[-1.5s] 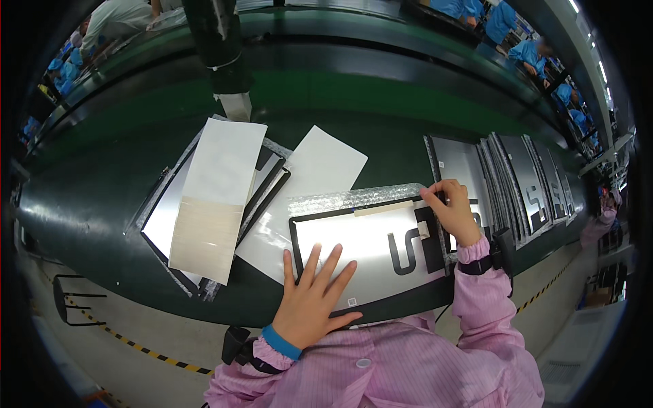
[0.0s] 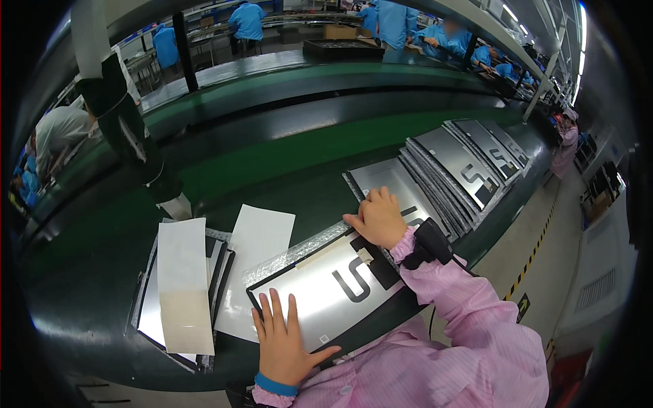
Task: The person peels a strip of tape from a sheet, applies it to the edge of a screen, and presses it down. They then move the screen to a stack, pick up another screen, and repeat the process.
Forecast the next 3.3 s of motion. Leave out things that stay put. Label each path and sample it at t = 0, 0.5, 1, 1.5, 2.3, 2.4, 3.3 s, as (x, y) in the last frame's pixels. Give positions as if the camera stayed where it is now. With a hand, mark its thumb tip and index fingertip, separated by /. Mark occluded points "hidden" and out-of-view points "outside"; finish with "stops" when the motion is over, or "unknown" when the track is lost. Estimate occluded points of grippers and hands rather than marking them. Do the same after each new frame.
silver screen panel with bubble wrap: (329, 286) (326, 283) (334, 271) (358, 256) (399, 206) stops
white sheet with beige tape strips: (185, 286) (185, 286) (185, 286) (185, 286) (185, 286) (181, 287) (120, 325)
silver screen panel with bubble wrap: (152, 304) (152, 304) (152, 304) (152, 304) (152, 304) (152, 304) (181, 297)
right hand: (349, 216)/(364, 210) (349, 218)/(360, 218) (371, 203)/(355, 214) (415, 232)/(400, 223) (456, 236)/(452, 231) (456, 239)/(455, 231) (221, 235)/(233, 227)

